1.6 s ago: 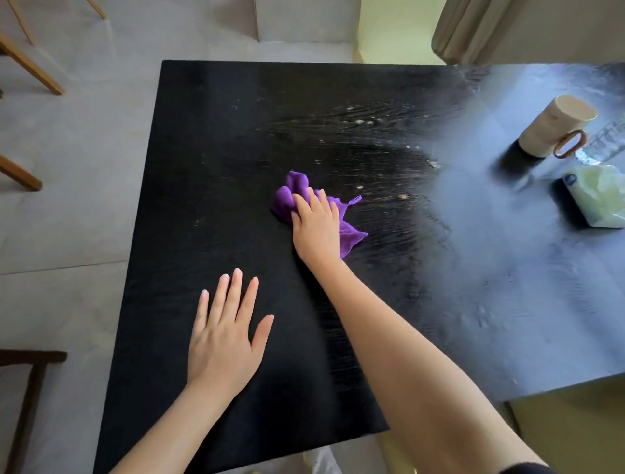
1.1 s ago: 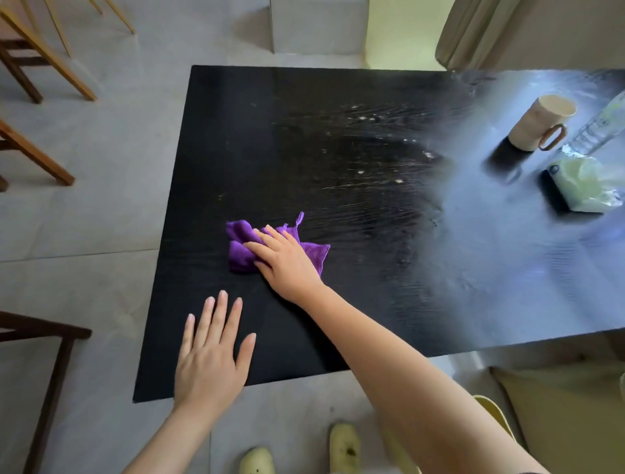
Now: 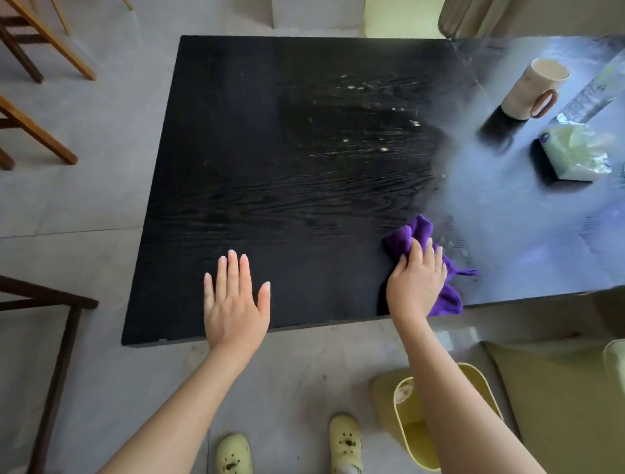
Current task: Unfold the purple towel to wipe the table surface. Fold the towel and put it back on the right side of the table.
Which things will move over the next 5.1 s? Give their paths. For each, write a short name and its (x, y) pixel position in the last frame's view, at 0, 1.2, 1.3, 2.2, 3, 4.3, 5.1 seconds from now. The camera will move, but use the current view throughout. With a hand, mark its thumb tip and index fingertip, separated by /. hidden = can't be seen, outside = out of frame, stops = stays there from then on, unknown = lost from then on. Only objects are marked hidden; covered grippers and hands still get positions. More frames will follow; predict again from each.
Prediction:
purple towel: (425, 264) (184, 314) (186, 315) (176, 274) (446, 138) outside (612, 245)
left hand: (265, 280)/(237, 255) (143, 303)/(135, 299) (142, 304)/(131, 306) (123, 270)/(131, 257) (379, 61)/(378, 23) outside (594, 219)/(595, 219)
right hand: (407, 259)/(415, 242) (161, 307)/(160, 257) (162, 309)/(159, 263) (199, 245)/(196, 228) (605, 106)/(578, 74) outside outside

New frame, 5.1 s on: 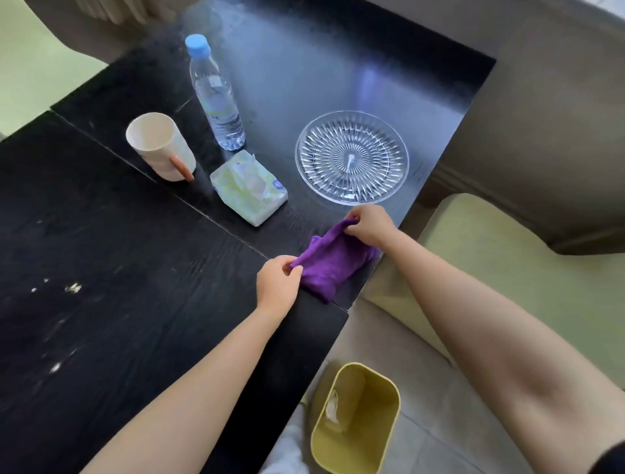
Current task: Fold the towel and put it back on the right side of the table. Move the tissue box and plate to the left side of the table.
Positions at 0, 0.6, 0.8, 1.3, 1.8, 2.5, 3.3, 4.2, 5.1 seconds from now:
pale green tissue pack: (249, 188) (249, 188) (249, 188) (251, 186) (251, 184) (191, 235) outside outside outside
clear glass plate: (352, 157) (352, 157) (352, 157) (353, 158) (349, 152) (313, 169) outside outside outside
left hand: (298, 269)/(301, 263) (334, 288)/(331, 271) (335, 273)/(329, 260) (251, 195)/(224, 200) (247, 195)/(228, 189) (184, 253)/(158, 237) outside outside outside
right hand: (349, 229)/(345, 223) (353, 243)/(344, 233) (353, 238)/(345, 232) (372, 197)/(387, 201) (365, 195)/(371, 188) (372, 214)/(367, 200) outside outside outside

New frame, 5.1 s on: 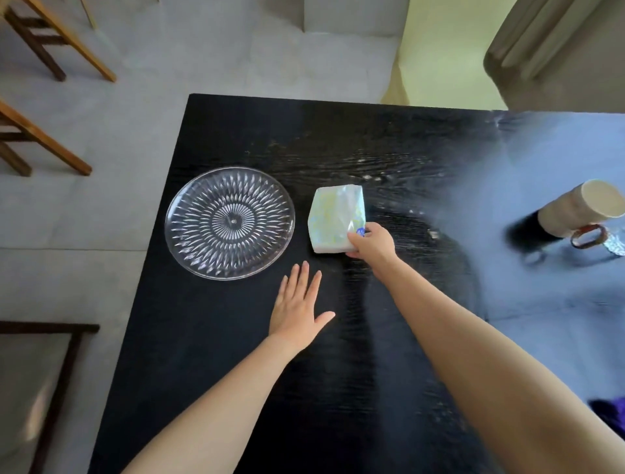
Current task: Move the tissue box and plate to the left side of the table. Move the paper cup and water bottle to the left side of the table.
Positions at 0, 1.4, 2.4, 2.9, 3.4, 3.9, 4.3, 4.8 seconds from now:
cream cup with brown handle: (581, 209) (581, 209) (585, 205) (568, 210) (563, 216) (476, 187) (383, 232) (392, 247)
water bottle with blue cap: (615, 243) (615, 243) outside outside outside (541, 172) (421, 177) (427, 180)
left hand: (332, 307)/(315, 266) (560, 260)/(531, 231) (591, 229)/(590, 183) (579, 235)/(576, 187) (573, 238)/(570, 196) (490, 214)/(485, 165) (412, 259)/(378, 213) (413, 274)/(387, 232)
right hand: (351, 232)/(353, 234) (624, 291)/(623, 303) outside (615, 229)/outside (611, 236)/outside (515, 194)/(526, 169) (406, 197)/(414, 174) (412, 206)/(422, 178)

